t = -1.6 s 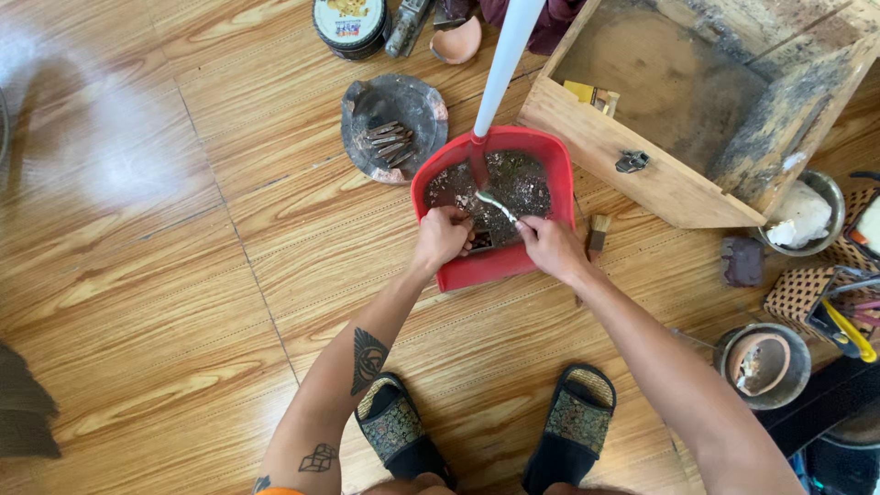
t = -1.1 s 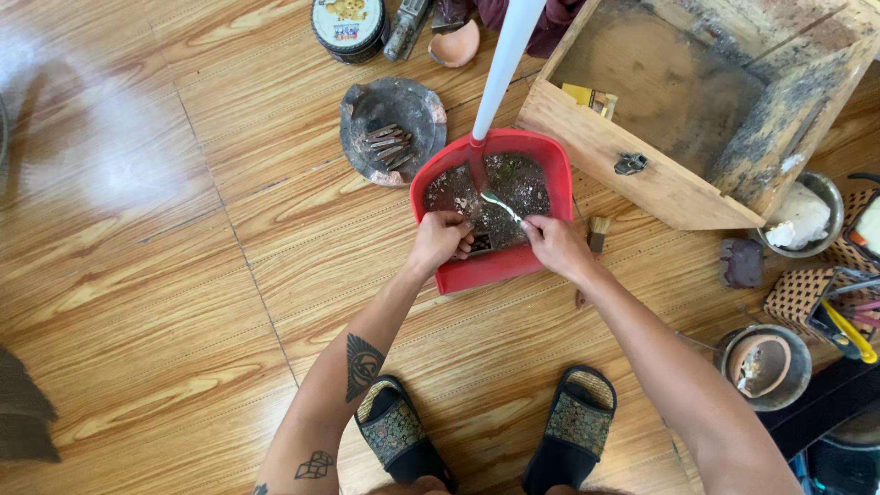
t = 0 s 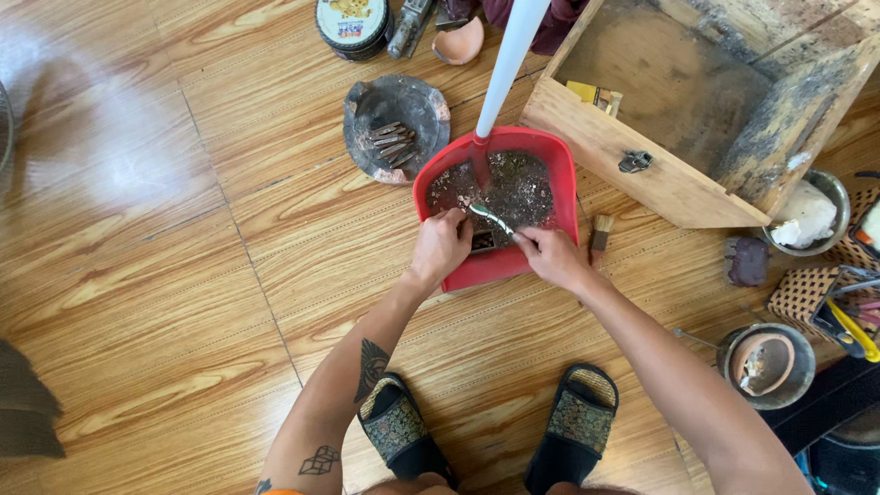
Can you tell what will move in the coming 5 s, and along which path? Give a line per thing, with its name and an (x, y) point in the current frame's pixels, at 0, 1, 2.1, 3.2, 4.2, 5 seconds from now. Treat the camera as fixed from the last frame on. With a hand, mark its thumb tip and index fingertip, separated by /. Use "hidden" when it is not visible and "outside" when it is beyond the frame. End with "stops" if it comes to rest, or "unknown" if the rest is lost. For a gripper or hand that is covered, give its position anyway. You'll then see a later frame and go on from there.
green and white toothbrush: (503, 226) (522, 195) (500, 209) (506, 209) stops
left hand: (468, 224)/(464, 224) (488, 236)/(491, 225) (475, 227)/(479, 231) (461, 214)/(468, 221) (460, 216)/(465, 222) (469, 220)/(476, 231)
right hand: (521, 238)/(515, 235) (504, 219)/(507, 216) (502, 238)/(500, 215) (516, 234)/(505, 224) stops

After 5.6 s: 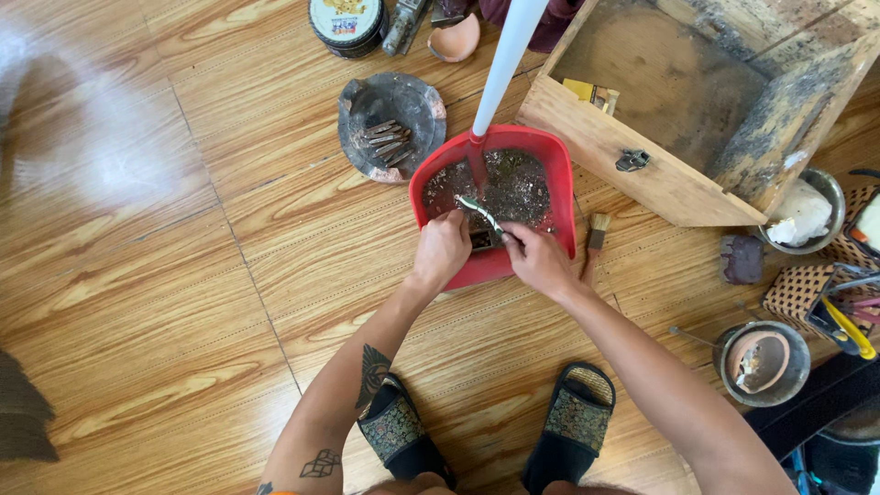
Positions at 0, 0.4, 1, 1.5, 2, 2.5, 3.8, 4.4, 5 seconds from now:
green and white toothbrush: (491, 221) (509, 216) (500, 216) (511, 211) (511, 210) (503, 210) (497, 221) (502, 217) (510, 214)

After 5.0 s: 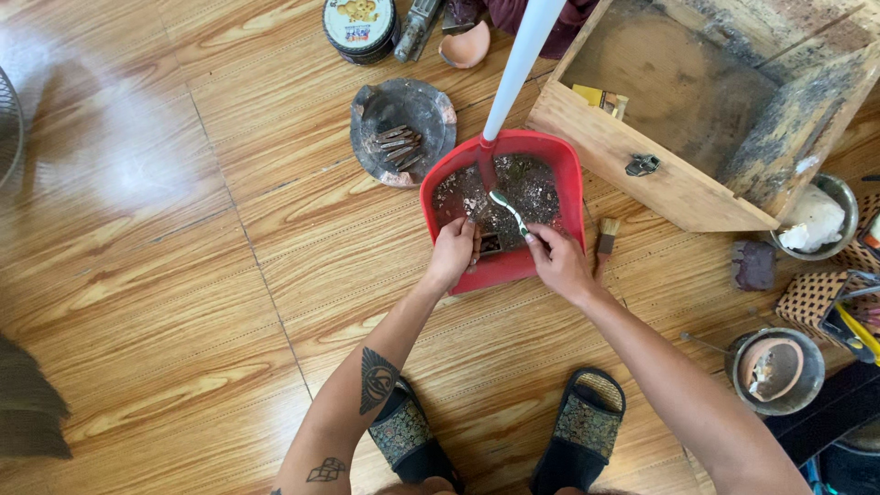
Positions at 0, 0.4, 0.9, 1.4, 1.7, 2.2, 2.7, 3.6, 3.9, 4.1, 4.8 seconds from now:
green and white toothbrush: (517, 217) (508, 220) (502, 229) (502, 229) (504, 225) (513, 219) (499, 233) (508, 225) (513, 219) (508, 223) (511, 227)
right hand: (525, 239)/(519, 229) (516, 247)/(510, 236) (518, 252)/(512, 242) (521, 250)/(514, 240) (517, 255)/(508, 247) (522, 246)/(516, 236) (518, 248)/(511, 240) (518, 249)/(512, 239) (520, 250)/(513, 241) stops

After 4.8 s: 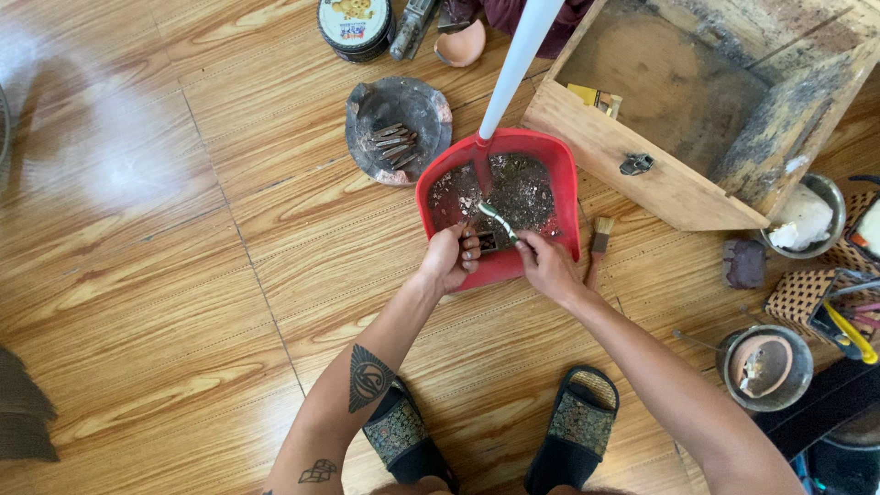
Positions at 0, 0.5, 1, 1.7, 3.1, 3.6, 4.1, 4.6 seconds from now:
green and white toothbrush: (507, 227) (522, 228) (521, 240) (568, 214) (556, 195) (531, 187) (494, 205) (492, 213)
small brown metal strip: (467, 223) (405, 195) (382, 139) hidden hidden hidden hidden hidden
left hand: (466, 224)/(469, 234) (411, 205)/(413, 219) (385, 156)/(376, 157) (496, 241)/(499, 227) (487, 226)/(492, 227) (485, 229)/(491, 237) (467, 203)/(477, 212) (461, 206)/(473, 216)
right hand: (519, 253)/(512, 244) (535, 248)/(530, 237) (534, 257)/(528, 247) (556, 240)/(568, 225) (527, 220)/(528, 218) (531, 199)/(538, 224) (507, 223)/(498, 213) (513, 230)/(504, 220)

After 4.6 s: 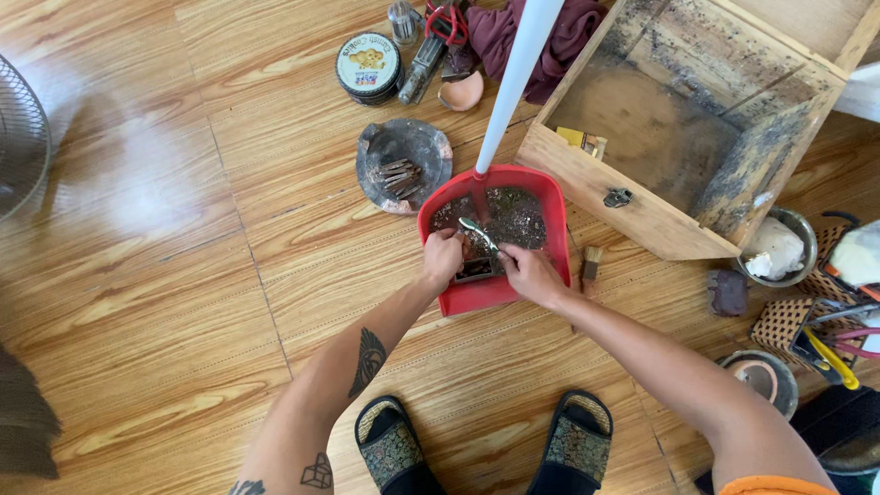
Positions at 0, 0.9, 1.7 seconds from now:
green and white toothbrush: (487, 241) (508, 232) (520, 225)
right hand: (505, 256)/(498, 247) (518, 248)/(511, 242) (529, 245)/(521, 237)

